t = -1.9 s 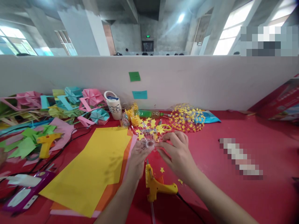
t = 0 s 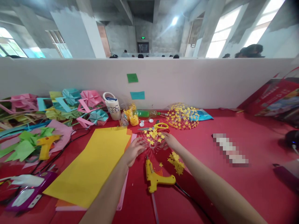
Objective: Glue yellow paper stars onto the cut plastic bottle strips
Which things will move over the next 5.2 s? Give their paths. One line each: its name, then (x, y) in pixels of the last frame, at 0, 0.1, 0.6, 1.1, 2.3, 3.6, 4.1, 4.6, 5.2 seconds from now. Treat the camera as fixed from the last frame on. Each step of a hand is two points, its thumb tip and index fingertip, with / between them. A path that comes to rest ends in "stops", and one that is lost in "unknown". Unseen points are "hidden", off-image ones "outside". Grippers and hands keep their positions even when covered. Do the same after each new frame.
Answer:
yellow hot glue gun: (156, 178) (156, 178) (156, 178) (156, 178) (156, 178) (153, 178) (177, 151) stops
yellow paper star: hidden hidden hidden hidden hidden (141, 139) (148, 141) (153, 143) (153, 143)
left hand: (145, 146)/(143, 139) (145, 146)/(143, 139) (142, 145)/(140, 136) (135, 137)/(131, 133) (147, 143)/(146, 139) (139, 142)/(138, 143) (146, 143)/(146, 145) (152, 145)/(152, 148) (152, 145)/(153, 149)
right hand: (159, 135)/(158, 135) (159, 135)/(159, 135) (176, 132)/(175, 136) (178, 150)/(176, 150) (176, 150)/(177, 154) (165, 183)/(158, 179) (173, 157)/(170, 157) (174, 155)/(169, 159) (174, 156)/(169, 160)

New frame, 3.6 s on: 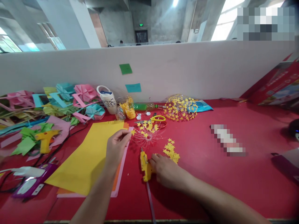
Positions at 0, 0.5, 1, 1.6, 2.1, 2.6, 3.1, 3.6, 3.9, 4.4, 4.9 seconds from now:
yellow hot glue gun: (147, 168) (169, 143) (170, 142) (169, 142) (169, 142) (155, 163) (147, 168) stops
yellow paper star: (133, 132) (141, 134) (146, 135) (146, 135) (146, 135) (139, 133) (146, 143) (149, 148) (154, 143) (153, 143) (152, 144)
left hand: (131, 134)/(130, 136) (138, 136)/(139, 138) (144, 137)/(145, 140) (144, 137)/(145, 141) (144, 138)/(145, 141) (136, 135)/(136, 137) (144, 144)/(143, 146) (147, 147)/(146, 151) (145, 146)/(147, 144) (148, 144)/(150, 144) (148, 145)/(151, 144)
right hand: (159, 173)/(152, 169) (165, 148)/(163, 149) (166, 146)/(161, 151) (165, 147)/(161, 151) (165, 148)/(160, 150) (156, 169)/(156, 167) (154, 154)/(153, 154) (154, 152)/(151, 151) (157, 142)/(159, 145) (155, 143)/(158, 145) (153, 143)/(155, 144)

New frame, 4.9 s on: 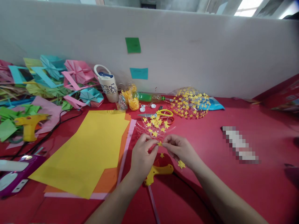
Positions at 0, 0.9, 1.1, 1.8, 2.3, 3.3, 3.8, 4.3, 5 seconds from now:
yellow paper star: (160, 144) (160, 145) (160, 144) (159, 145) (158, 143) (152, 142) stops
left hand: (156, 145)/(159, 143) (157, 146)/(159, 145) (156, 146)/(160, 145) (156, 146)/(159, 145) (154, 145)/(156, 141) (142, 133)/(141, 130) (142, 127)/(143, 126) (139, 139)/(140, 138) (162, 156)/(165, 160)
right hand: (163, 143)/(165, 145) (162, 144)/(164, 143) (163, 143)/(164, 144) (161, 143)/(165, 144) (173, 134)/(177, 139) (175, 151)/(169, 151) (166, 157)/(165, 156) stops

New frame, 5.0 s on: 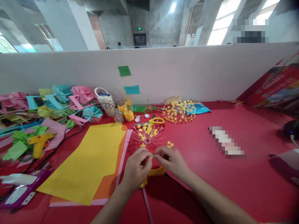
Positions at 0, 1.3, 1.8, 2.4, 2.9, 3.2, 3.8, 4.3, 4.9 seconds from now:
yellow hot glue gun: (149, 174) (144, 176) (162, 149) (161, 148) (161, 148) (161, 150) (143, 169) (148, 168) (148, 168)
yellow paper star: (153, 156) (132, 139) (142, 141) (142, 141) (142, 141) (140, 141) (144, 145) (152, 151) (158, 143)
left hand: (151, 156)/(153, 159) (131, 141)/(132, 143) (140, 143)/(141, 147) (139, 142)/(141, 146) (140, 142)/(141, 146) (138, 143)/(140, 144) (143, 147)/(144, 152) (152, 152)/(152, 158) (150, 148)/(150, 142)
right hand: (155, 155)/(154, 157) (153, 180)/(150, 174) (158, 154)/(156, 157) (157, 154)/(156, 157) (157, 154)/(153, 153) (157, 155)/(162, 160) (150, 169)/(150, 165) (157, 155)/(153, 153) (160, 143)/(162, 146)

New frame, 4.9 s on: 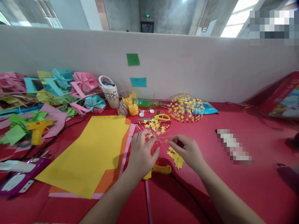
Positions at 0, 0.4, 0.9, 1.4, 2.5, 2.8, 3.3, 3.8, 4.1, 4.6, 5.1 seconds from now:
yellow paper star: hidden hidden hidden hidden hidden hidden (173, 145) (171, 146) (167, 146) (151, 137) (136, 131)
left hand: (157, 146)/(158, 140) (160, 143)/(160, 142) (160, 144)/(161, 143) (160, 144)/(161, 143) (154, 144)/(156, 137) (138, 135)/(137, 133) (136, 136)/(136, 135) (166, 155)/(166, 153) (166, 149)/(167, 154) (150, 139)/(149, 145) (136, 133)/(136, 137)
right hand: (169, 142)/(170, 145) (167, 140)/(168, 144) (165, 142)/(166, 145) (165, 143)/(165, 143) (182, 142)/(180, 142) (175, 145)/(177, 147) (176, 145)/(176, 147) (173, 142)/(175, 146) (169, 144)/(169, 148) (168, 169)/(170, 164) (167, 164)/(165, 163)

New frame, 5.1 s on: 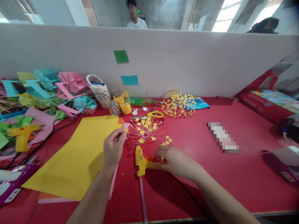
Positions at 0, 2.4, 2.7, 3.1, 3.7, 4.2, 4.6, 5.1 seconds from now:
yellow hot glue gun: (145, 163) (159, 145) (154, 157) (140, 168) (144, 169) stops
yellow paper star: (127, 130) (138, 135) (128, 132) (139, 138) (148, 146) (153, 142) (150, 143) (149, 142)
left hand: (127, 132)/(127, 135) (136, 138)/(136, 142) (126, 135)/(128, 137) (138, 139)/(137, 145) (147, 146)/(147, 153) (146, 143)/(148, 138) (146, 143)/(148, 141) (147, 143)/(149, 141)
right hand: (159, 160)/(158, 159) (156, 150)/(154, 150) (151, 164)/(153, 162) (149, 173)/(145, 164) (154, 148)/(150, 148) (157, 142)/(156, 143) (153, 143)/(153, 145) (153, 142)/(154, 144)

